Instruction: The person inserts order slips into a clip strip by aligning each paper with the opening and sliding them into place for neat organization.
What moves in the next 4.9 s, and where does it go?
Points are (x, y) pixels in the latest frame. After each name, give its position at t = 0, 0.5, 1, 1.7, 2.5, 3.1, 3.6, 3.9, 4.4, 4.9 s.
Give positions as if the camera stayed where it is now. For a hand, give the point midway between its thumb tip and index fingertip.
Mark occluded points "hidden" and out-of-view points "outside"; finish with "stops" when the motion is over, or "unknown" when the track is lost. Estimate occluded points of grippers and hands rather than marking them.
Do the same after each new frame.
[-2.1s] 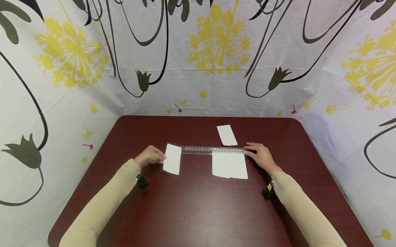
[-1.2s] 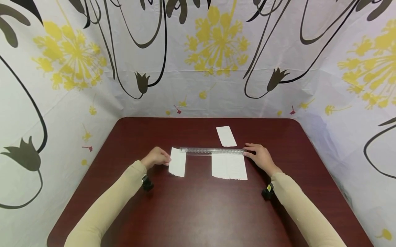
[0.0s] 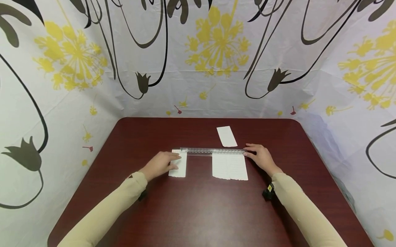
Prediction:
white paper order slip: (178, 163) (179, 163) (180, 163) (185, 163) (191, 163) (191, 164) (194, 164) (196, 164) (199, 164) (202, 164)
left hand: (183, 163) (183, 168) (184, 168) (190, 169) (195, 169) (196, 169) (198, 169) (200, 169) (204, 170) (207, 170)

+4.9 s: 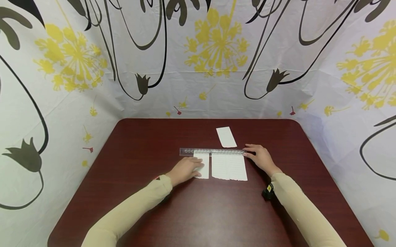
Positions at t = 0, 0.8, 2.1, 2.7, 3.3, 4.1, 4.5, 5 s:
left hand: (206, 170) (209, 170) (209, 170) (210, 161) (216, 153) (222, 147) (222, 144) (224, 141)

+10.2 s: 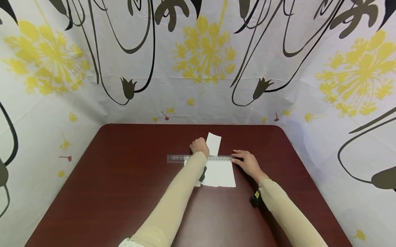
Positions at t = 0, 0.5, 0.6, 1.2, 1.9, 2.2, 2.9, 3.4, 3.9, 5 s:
white paper order slip: (213, 145) (214, 143) (214, 142) (214, 139) (200, 137) (193, 139) (172, 148) (160, 156) (156, 163) (157, 170)
left hand: (207, 146) (208, 145) (209, 144) (209, 141) (197, 140) (189, 142) (166, 152) (154, 161) (151, 168) (151, 175)

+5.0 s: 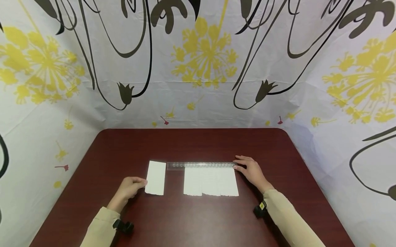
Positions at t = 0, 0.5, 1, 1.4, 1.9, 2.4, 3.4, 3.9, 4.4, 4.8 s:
left hand: (150, 183) (152, 183) (153, 183) (154, 183) (154, 183) (154, 182) (156, 182) (156, 182) (157, 180) (167, 183)

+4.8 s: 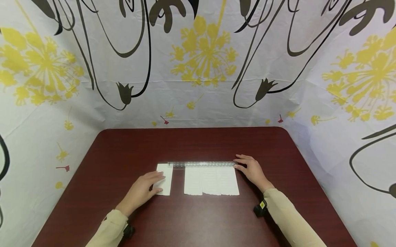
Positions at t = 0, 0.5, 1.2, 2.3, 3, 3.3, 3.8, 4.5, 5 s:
white paper order slip: (163, 179) (164, 180) (164, 179) (169, 179) (171, 179) (172, 178) (172, 178) (175, 178) (177, 178)
left hand: (167, 183) (171, 187) (172, 185) (177, 185) (179, 186) unknown

